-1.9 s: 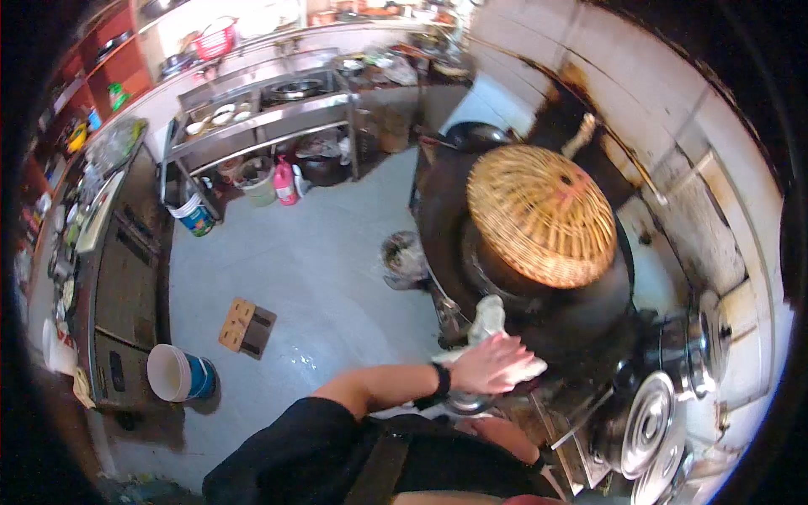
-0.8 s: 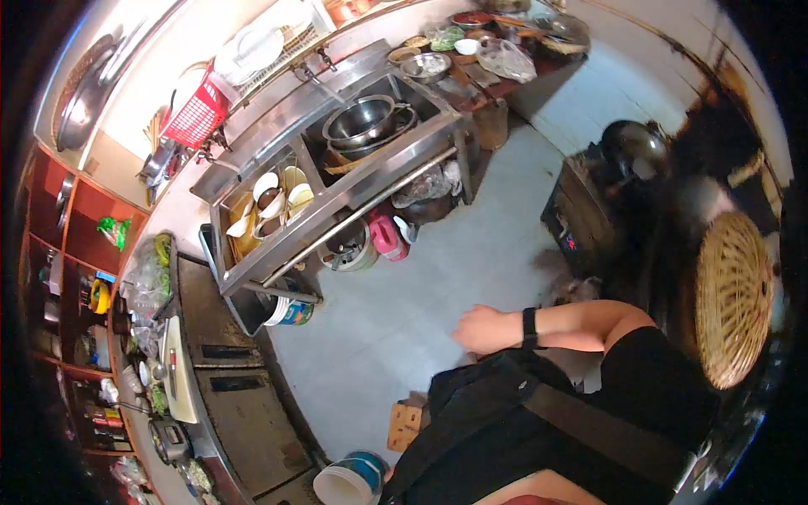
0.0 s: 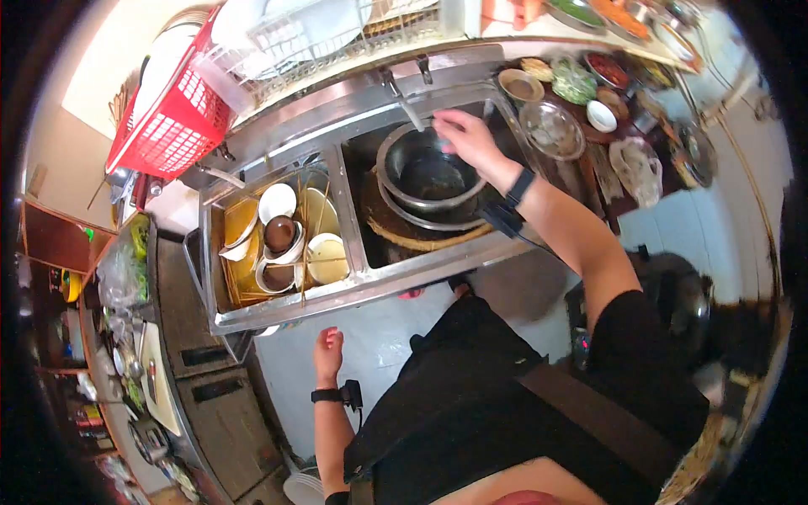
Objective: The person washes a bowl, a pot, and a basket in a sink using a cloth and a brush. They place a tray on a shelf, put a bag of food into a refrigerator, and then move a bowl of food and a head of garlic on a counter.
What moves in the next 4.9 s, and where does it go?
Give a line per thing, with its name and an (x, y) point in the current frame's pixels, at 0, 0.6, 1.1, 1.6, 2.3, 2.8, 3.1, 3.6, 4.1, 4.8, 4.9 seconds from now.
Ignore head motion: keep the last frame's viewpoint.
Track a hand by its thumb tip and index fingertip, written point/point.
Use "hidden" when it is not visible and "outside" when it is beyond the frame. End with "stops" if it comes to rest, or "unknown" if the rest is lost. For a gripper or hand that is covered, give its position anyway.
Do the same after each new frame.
stained steel bowl: (432, 165) (432, 165) (432, 165) (432, 165) (432, 165) (432, 165) (426, 162) (422, 159) (427, 160) (424, 167) (415, 164)
small whitish dishcloth: hidden hidden hidden hidden hidden (450, 110) (441, 140) (421, 168) (415, 186) (394, 176) (385, 186)
left hand: (336, 332)/(334, 329) (399, 270)/(395, 268) (426, 230)/(421, 225) (395, 264)/(389, 262) (399, 261)/(392, 258) (402, 224)/(396, 219) (411, 197)/(398, 196) (415, 197)/(393, 186) (422, 197)/(409, 191) (429, 208)/(418, 201) (424, 211)/(414, 199)
right hand: (437, 117)/(434, 115) (389, 90)/(390, 83) (405, 118)/(407, 117) (468, 107)/(471, 103) (466, 138)/(471, 137) (460, 105)/(460, 110) (458, 177)/(466, 180) (433, 185)/(428, 181) (417, 180)/(410, 182) (388, 176)/(388, 172) (385, 190)/(383, 186)

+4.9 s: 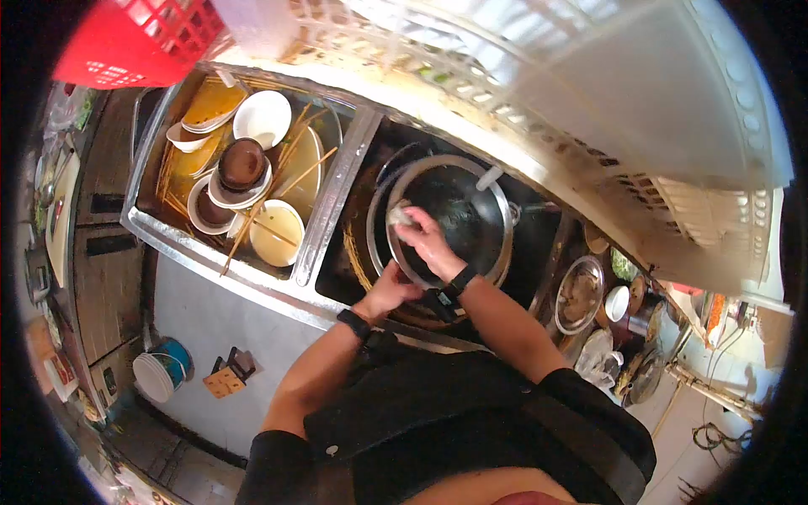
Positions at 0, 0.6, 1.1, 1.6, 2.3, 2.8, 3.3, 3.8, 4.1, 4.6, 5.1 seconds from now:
stained steel bowl: (451, 223) (442, 230) (449, 228) (457, 229) (459, 243) (462, 243) (458, 244) (457, 243) (458, 239) (457, 239) (456, 246)
small whitish dishcloth: (400, 216) (486, 238) (458, 211) (431, 267) (454, 199) (469, 197) (438, 296) (460, 193) (417, 250) (458, 207) (457, 271)
left hand: (418, 283)/(417, 256) (395, 247)/(386, 218) (405, 242)/(395, 215) (414, 230)/(399, 212) (403, 240)/(403, 200) (408, 238)/(409, 206) (411, 236)/(404, 218) (409, 251)/(406, 227) (407, 247)/(406, 225) (410, 252)/(403, 221) (407, 256)/(400, 226)
right hand: (398, 223)/(398, 211) (498, 237)/(490, 233) (473, 231)/(468, 221) (432, 258)/(421, 260) (478, 196)/(474, 190) (495, 188)/(491, 180) (435, 293)/(435, 294) (467, 179)/(462, 179) (411, 259)/(404, 255) (443, 211)/(445, 204) (453, 271)/(450, 266)

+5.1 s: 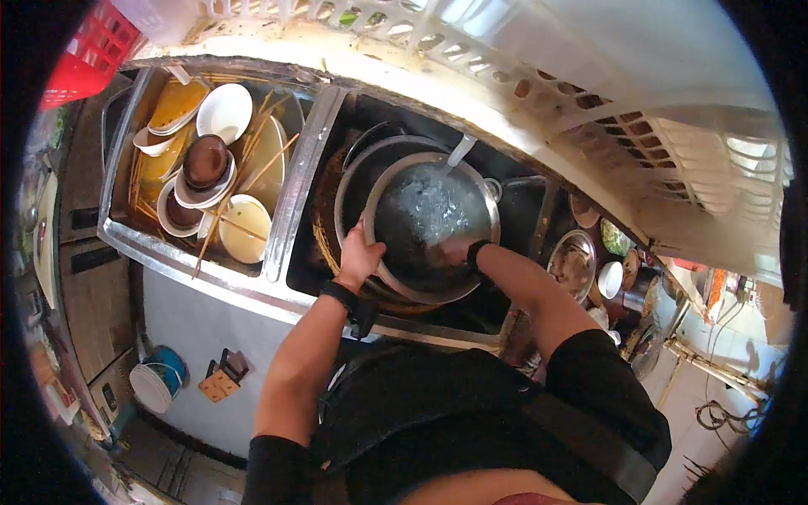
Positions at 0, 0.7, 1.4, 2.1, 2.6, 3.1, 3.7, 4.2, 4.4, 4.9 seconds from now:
stained steel bowl: (431, 227) (438, 222) (433, 216) (431, 205) (451, 238) (424, 231) (431, 272) (302, 243) (195, 246) hidden
small whitish dishcloth: (438, 254) (460, 243) (368, 210) (501, 260) (473, 188) (476, 262) (484, 203) hidden hidden hidden
left hand: (379, 241)/(370, 211) (402, 279)/(401, 264) (422, 286)/(423, 281) (453, 214)/(445, 210) (424, 213)/(409, 225) (369, 224)/(386, 217) (364, 263)/(378, 254) (197, 260)/(224, 238) (132, 268)/(152, 248) unknown
right hand: (433, 254)/(430, 250) (462, 236)/(459, 235) (372, 215)/(367, 207) (488, 282)/(509, 264) (490, 180)/(492, 173) (472, 248)/(453, 240) (503, 196)/(495, 168) (439, 237)/(436, 237) (422, 232)/(418, 230) (319, 259)/(330, 258)

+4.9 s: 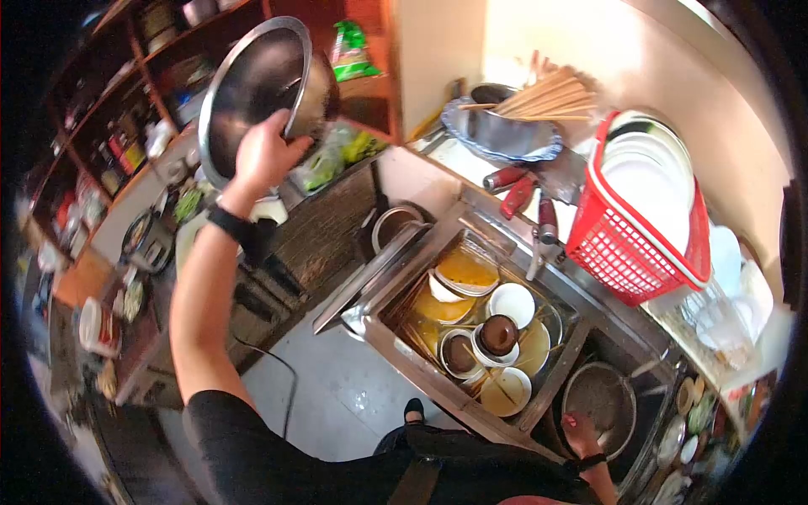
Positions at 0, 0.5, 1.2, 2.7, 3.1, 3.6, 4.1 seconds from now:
stained steel bowl: (268, 104) (385, 101) hidden hidden hidden hidden hidden
small whitish dishcloth: hidden (603, 425) (587, 417) (603, 389) (572, 421) (623, 415) (659, 413)
wooden chopstick: hidden hidden (560, 408) (560, 408) (520, 392) (575, 411) (566, 416)
left hand: (308, 137)/(292, 121) (372, 60)/(380, 69) (566, 414)/(563, 400) (567, 419)/(561, 390) (569, 415)/(563, 390) (578, 442)/(572, 436) (591, 434)/(590, 429)
right hand: (565, 419)/(566, 421) (572, 440)/(572, 447) (579, 418)/(578, 412) (586, 401)/(586, 394) (568, 414)/(561, 413) (621, 406)/(622, 407) (659, 416)/(663, 407)

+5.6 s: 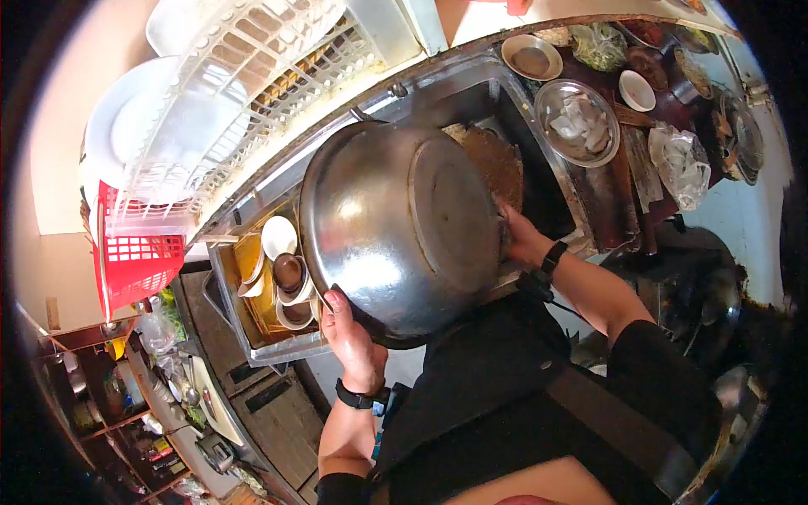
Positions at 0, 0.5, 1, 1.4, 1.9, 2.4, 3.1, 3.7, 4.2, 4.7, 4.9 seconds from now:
large shiny steel basin: (401, 232) (378, 235) (333, 262) (240, 334) (181, 381) (195, 393) (190, 389) (181, 312) (193, 288) stops
small whitish dishcloth: (501, 227) (447, 218) (462, 218) hidden hidden hidden hidden hidden hidden hidden hidden
large rectangular metal tray: hidden hidden (222, 320) (222, 320) (222, 320) (222, 320) (219, 317) (224, 371) (235, 386) (235, 383) (227, 409)
left hand: (327, 291)/(347, 281) (309, 270)/(323, 252) (248, 315)/(264, 297) (221, 400)/(210, 379) (193, 405)/(188, 409) (213, 429)/(211, 430) (198, 424)/(195, 422) (183, 362)/(179, 362) (196, 335)/(195, 330) (203, 335)/(193, 324) (199, 415)/(184, 403)
right hand: (492, 193)/(469, 202) (445, 225)/(440, 208) (432, 193)/(429, 189) (448, 250)/(439, 245) (385, 227)/(384, 218) (263, 297)/(262, 292) (199, 303)/(208, 301) (223, 390)/(227, 390) (239, 425)/(244, 423) (239, 432)/(247, 435) (242, 442)/(256, 448)

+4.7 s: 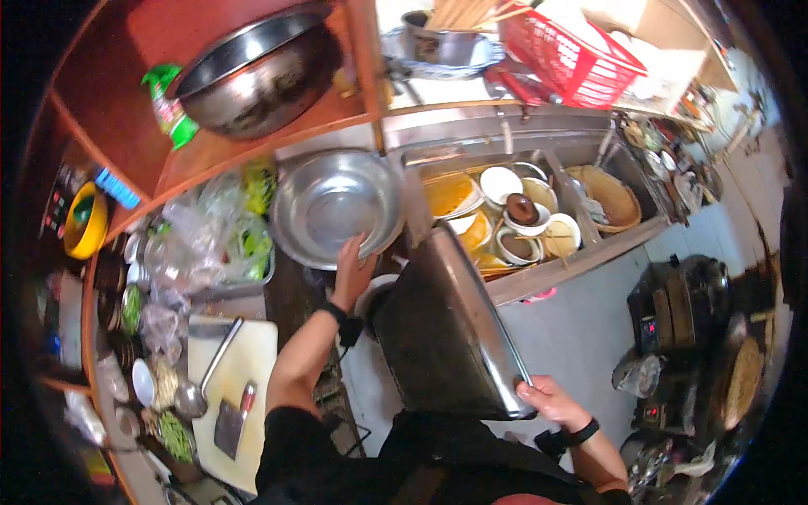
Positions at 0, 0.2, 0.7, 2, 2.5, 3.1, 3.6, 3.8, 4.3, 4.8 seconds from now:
large shiny steel basin: (337, 210) (365, 207) stops
small whitish dishcloth: hidden hidden hidden (597, 206) (597, 206) (597, 206) (597, 206) (595, 202) (582, 192) (593, 173)
large rectangular metal tray: (448, 328) (497, 343) (650, 419) hidden hidden hidden hidden hidden hidden hidden
small steel bowl: (571, 190) (571, 190) (571, 190) (571, 190) (571, 190) (571, 190) (571, 190) (571, 190) (569, 184) (589, 167)
left hand: (370, 256)/(364, 231) (501, 328)/(513, 273) (649, 428)/(662, 408) unknown
right hand: (519, 385)/(518, 397) (549, 387)/(554, 400) (655, 448)/(680, 426) unknown

